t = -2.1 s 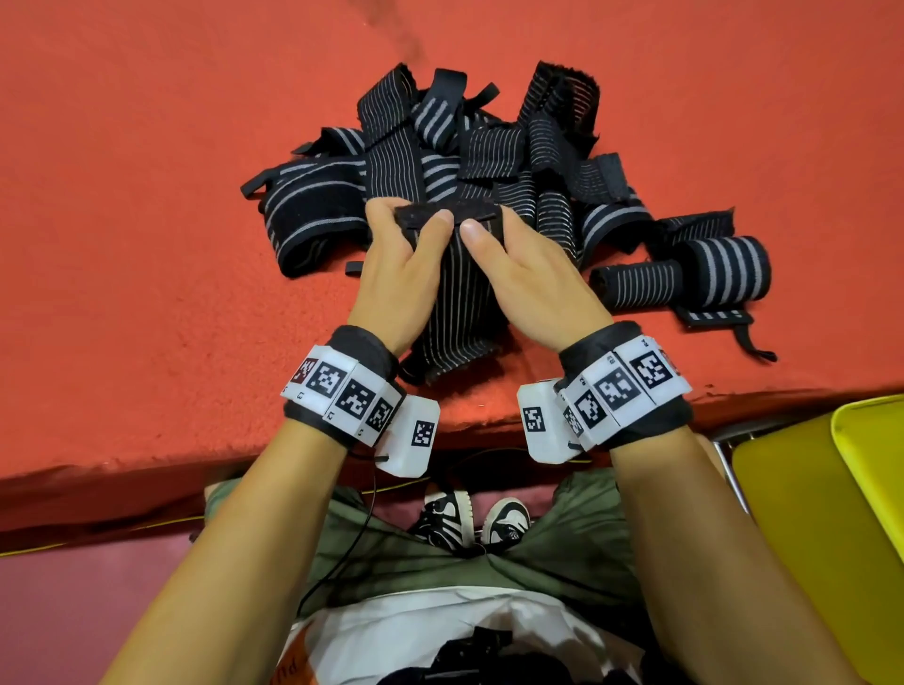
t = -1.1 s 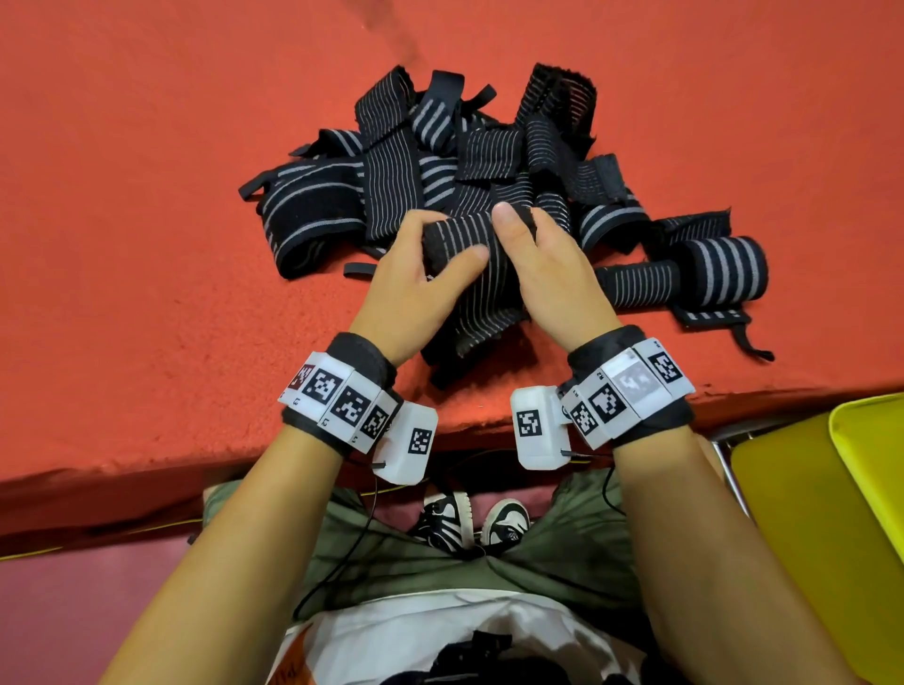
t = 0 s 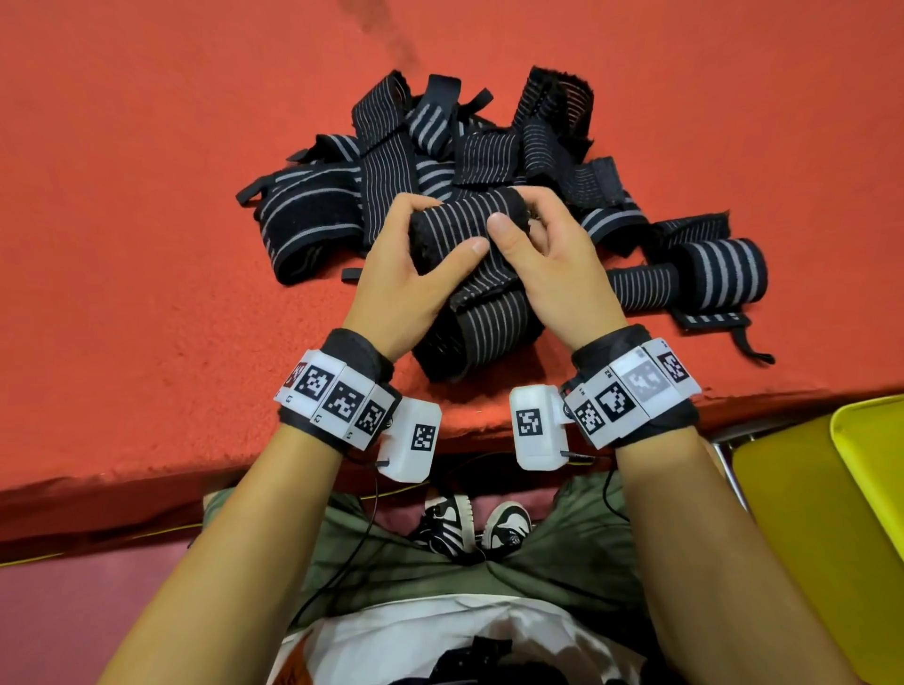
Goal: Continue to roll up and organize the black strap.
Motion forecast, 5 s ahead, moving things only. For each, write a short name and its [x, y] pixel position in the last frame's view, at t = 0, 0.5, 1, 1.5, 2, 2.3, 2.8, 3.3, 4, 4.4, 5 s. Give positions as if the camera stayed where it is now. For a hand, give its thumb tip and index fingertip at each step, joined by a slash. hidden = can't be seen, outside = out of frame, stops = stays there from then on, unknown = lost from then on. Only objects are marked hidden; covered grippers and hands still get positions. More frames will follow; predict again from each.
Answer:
black thin-striped strap: [469, 237] [453, 229] [442, 221] [439, 215] [438, 205] [461, 227] [484, 231] [488, 240] [489, 228] [486, 223] [554, 214]
left hand: [479, 239]/[447, 221] [451, 229]/[409, 222] [442, 225]/[398, 223] [434, 223]/[390, 217] [435, 208]/[394, 208] [458, 216]/[447, 242] [460, 197]/[471, 217] [472, 214]/[466, 255] [456, 196]/[479, 195] [452, 186]/[478, 216] [565, 239]/[558, 235]
right hand: [495, 219]/[493, 208] [484, 265]/[485, 216] [480, 239]/[494, 229] [486, 253]/[510, 266] [472, 260]/[488, 245] [488, 221]/[496, 209] [491, 207]/[497, 210] [503, 204]/[521, 250] [486, 239]/[499, 229] [488, 225]/[494, 194] [571, 214]/[583, 207]

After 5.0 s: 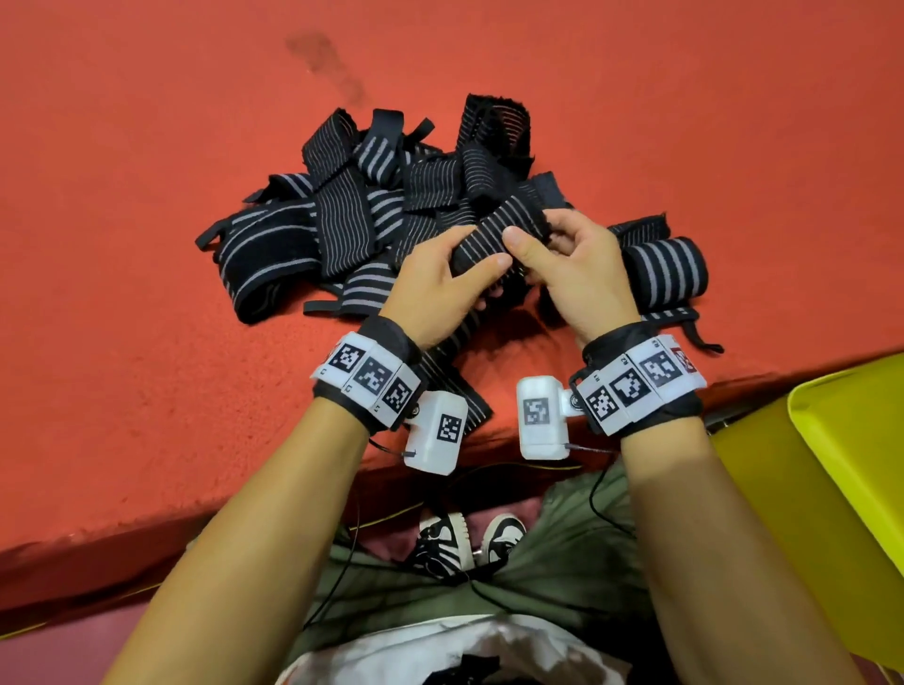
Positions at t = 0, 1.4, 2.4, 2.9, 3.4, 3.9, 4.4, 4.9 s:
black thin-striped strap: [501, 230] [556, 261] [543, 266] [573, 256] stops
black thin-striped strap: [343, 209] [343, 209] [343, 209] [343, 209] [343, 209] [341, 207] [340, 208] [381, 270]
left hand: [504, 255]/[499, 251] [521, 279]/[543, 241] [491, 249]/[490, 237] [454, 232]/[462, 229] [363, 278]/[355, 252] [353, 267]/[363, 239] [351, 233]/[357, 257] [379, 286]/[365, 306]
right hand: [507, 231]/[520, 223] [592, 257]/[568, 236] [574, 266]/[544, 245] [476, 238]/[461, 241] [386, 260]/[369, 229] [405, 262]/[402, 242] [395, 229]/[389, 220] [401, 267]/[401, 265]

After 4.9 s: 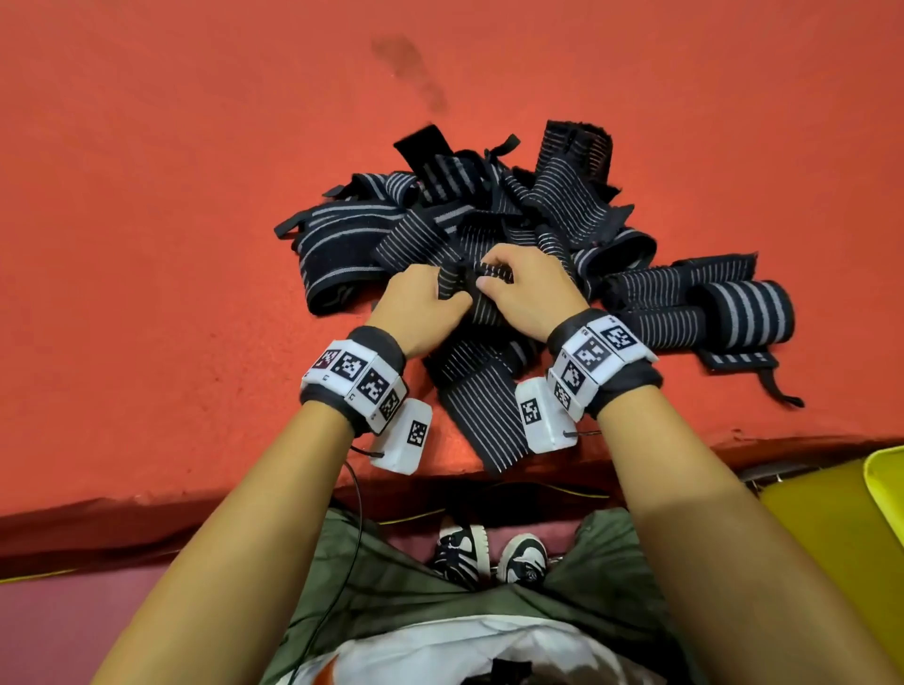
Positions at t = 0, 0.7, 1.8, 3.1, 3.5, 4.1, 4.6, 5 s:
black thin-striped strap: [463, 280] [483, 301] [504, 235] [458, 324] [463, 331] [496, 295] [493, 277] [502, 303]
left hand: [458, 295]/[444, 314] [460, 301]/[463, 287] [479, 233]/[484, 202] [427, 306]/[439, 298] [432, 308]/[445, 308] [454, 321]/[517, 249] [449, 272]/[466, 257] [499, 261]/[492, 288]
right hand: [480, 279]/[478, 276] [494, 287]/[503, 287] [510, 271]/[518, 228] [459, 390]/[471, 348] [469, 390]/[481, 370] [526, 267]/[519, 259] [518, 282]/[513, 249] [514, 287]/[521, 274]

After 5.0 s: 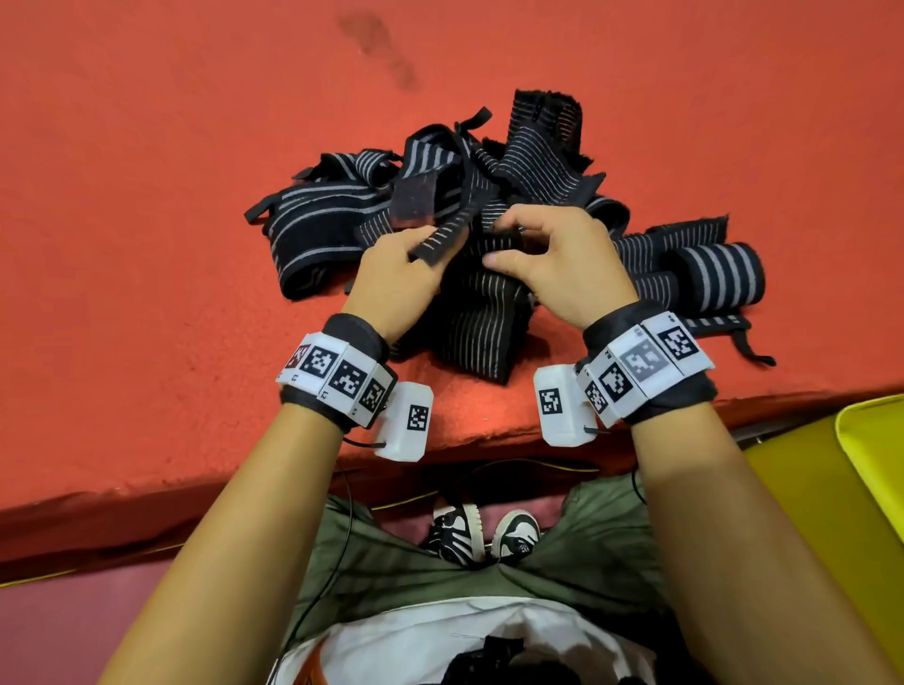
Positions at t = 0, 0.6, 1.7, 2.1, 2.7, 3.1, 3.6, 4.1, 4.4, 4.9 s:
black thin-striped strap: [473, 275] [485, 267] [488, 273] [490, 274] [481, 247] [487, 244] [482, 241] [487, 253] [483, 244] [493, 246]
left hand: [466, 231]/[462, 260] [435, 220]/[445, 181] [471, 256]/[490, 254] [461, 234]/[477, 248] [451, 227]/[469, 207] [472, 217]/[479, 208] [453, 224]/[471, 205] [459, 247]/[477, 220] [467, 235]/[484, 229] [475, 233]/[481, 250]
right hand: [484, 258]/[489, 244] [495, 225]/[479, 220] [511, 255]/[504, 245] [505, 253]/[495, 243] [500, 203]/[522, 196] [515, 200]/[523, 196] [504, 220]/[500, 207] [509, 227]/[496, 232] [516, 230]/[498, 230] [516, 245]/[509, 225]

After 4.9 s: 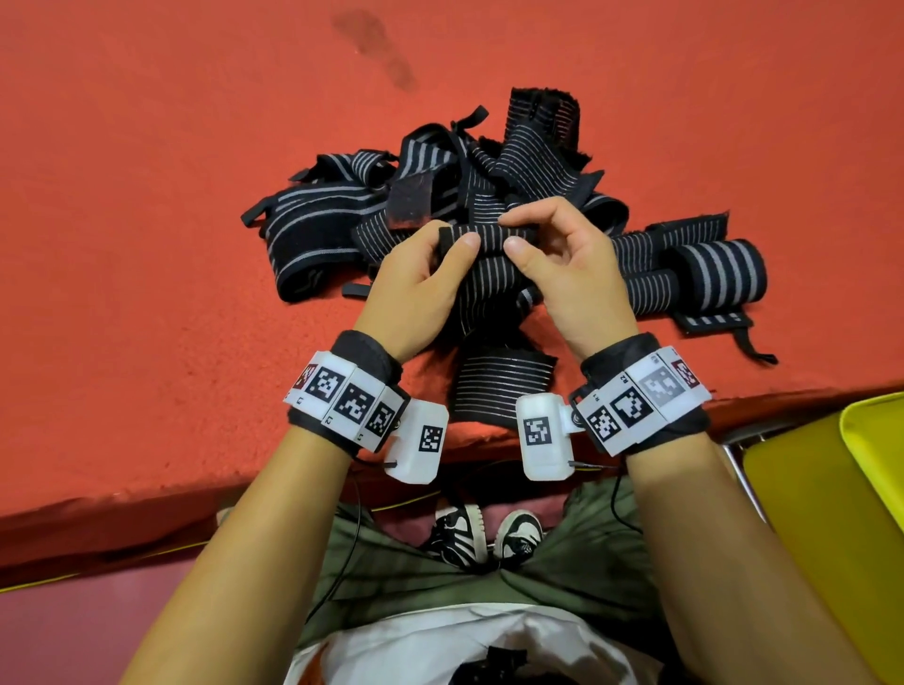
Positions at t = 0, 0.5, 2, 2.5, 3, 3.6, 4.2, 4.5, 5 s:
black thin-striped strap: [489, 246] [481, 237] [489, 232] [483, 233] [474, 239] [470, 238] [476, 239] [475, 239] [473, 231]
left hand: [471, 233]/[477, 250] [461, 210]/[482, 224] [474, 218]/[481, 219] [466, 247]/[470, 228] [454, 222]/[455, 225] [452, 208]/[451, 229] [468, 220]/[470, 218] [470, 247]/[457, 224] [462, 214]/[471, 221]
right hand: [512, 244]/[505, 224] [510, 241]/[494, 213] [512, 228]/[507, 214] [517, 207]/[494, 237] [493, 224]/[482, 213] [496, 233]/[486, 224] [489, 245]/[496, 215] [491, 214]/[477, 243] [483, 235]/[485, 208]

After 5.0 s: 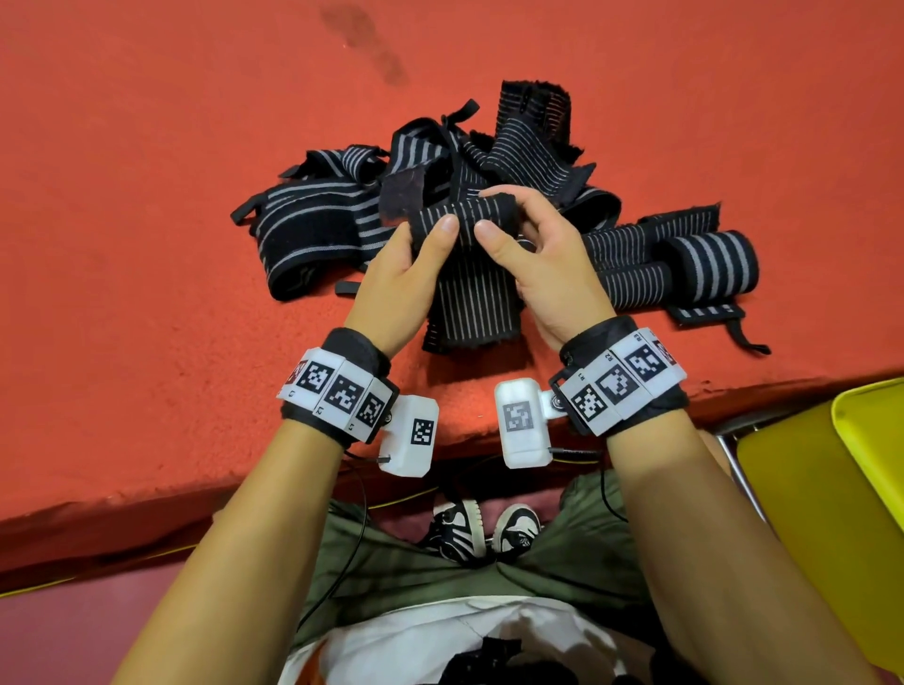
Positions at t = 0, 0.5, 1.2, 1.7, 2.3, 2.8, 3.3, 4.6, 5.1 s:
black thin-striped strap: [466, 226] [468, 229] [471, 242] [468, 248] [472, 240] [474, 241] [484, 242] [630, 246] [602, 240]
left hand: [454, 209]/[463, 216] [449, 214]/[453, 221] [463, 248]/[456, 222] [475, 269]/[458, 235] [472, 241]/[459, 197] [462, 233]/[466, 214] [458, 213]/[476, 211] [613, 247]/[607, 231] [586, 235]/[588, 229]
right hand: [476, 230]/[478, 203] [477, 242]/[483, 208] [483, 249]/[494, 209] [486, 247]/[486, 215] [498, 224]/[490, 207] [489, 228]/[494, 223] [507, 217]/[494, 223] [644, 231]/[642, 221] [632, 211]/[610, 201]

